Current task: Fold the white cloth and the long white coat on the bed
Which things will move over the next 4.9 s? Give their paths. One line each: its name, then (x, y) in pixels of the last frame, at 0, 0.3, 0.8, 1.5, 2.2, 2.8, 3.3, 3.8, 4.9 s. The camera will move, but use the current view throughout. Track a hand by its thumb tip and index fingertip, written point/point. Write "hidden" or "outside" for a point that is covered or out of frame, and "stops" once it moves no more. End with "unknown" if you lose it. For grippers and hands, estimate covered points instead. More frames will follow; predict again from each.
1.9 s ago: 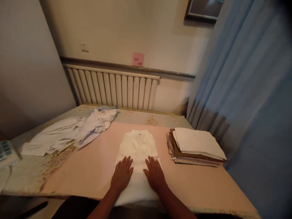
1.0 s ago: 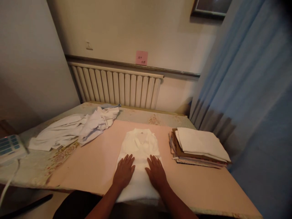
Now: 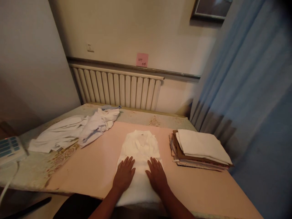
left hand: (133, 168)/(135, 160) (133, 168)/(135, 160) (133, 168)/(135, 160) (143, 182)/(145, 171) (140, 179)/(143, 168) (132, 168)/(133, 159) (128, 158)/(126, 158) (125, 162)/(126, 159) (129, 156)/(131, 156)
right hand: (148, 170)/(148, 161) (148, 170)/(148, 161) (148, 170)/(148, 161) (148, 169)/(148, 161) (147, 171)/(147, 162) (151, 173)/(149, 164) (152, 171)/(149, 161) (153, 161)/(151, 154) (155, 155)/(153, 154)

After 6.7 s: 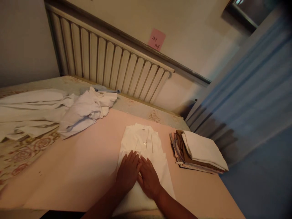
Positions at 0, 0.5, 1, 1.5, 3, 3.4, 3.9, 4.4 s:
partly folded long white coat: (144, 167) (144, 167) (144, 167) (144, 167) (144, 167) (144, 167) (144, 167) (143, 157)
left hand: (139, 163)/(140, 155) (138, 161)/(139, 155) (138, 162)/(140, 156) (138, 162)/(139, 155) (146, 181)/(147, 167) (142, 170)/(143, 161) (140, 169)/(142, 160) (139, 169)/(142, 160)
right hand: (138, 174)/(135, 161) (138, 174)/(135, 161) (138, 174)/(135, 162) (139, 176)/(137, 162) (156, 192)/(153, 177) (157, 163)/(157, 153) (149, 145)/(150, 138) (161, 132)/(158, 132)

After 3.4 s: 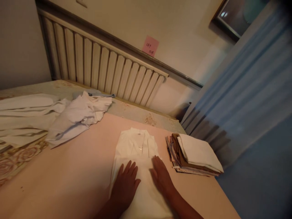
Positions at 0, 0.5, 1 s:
partly folded long white coat: (138, 171) (138, 171) (139, 163)
right hand: (153, 170)/(153, 158) (145, 150)/(146, 143) (157, 137)/(154, 136)

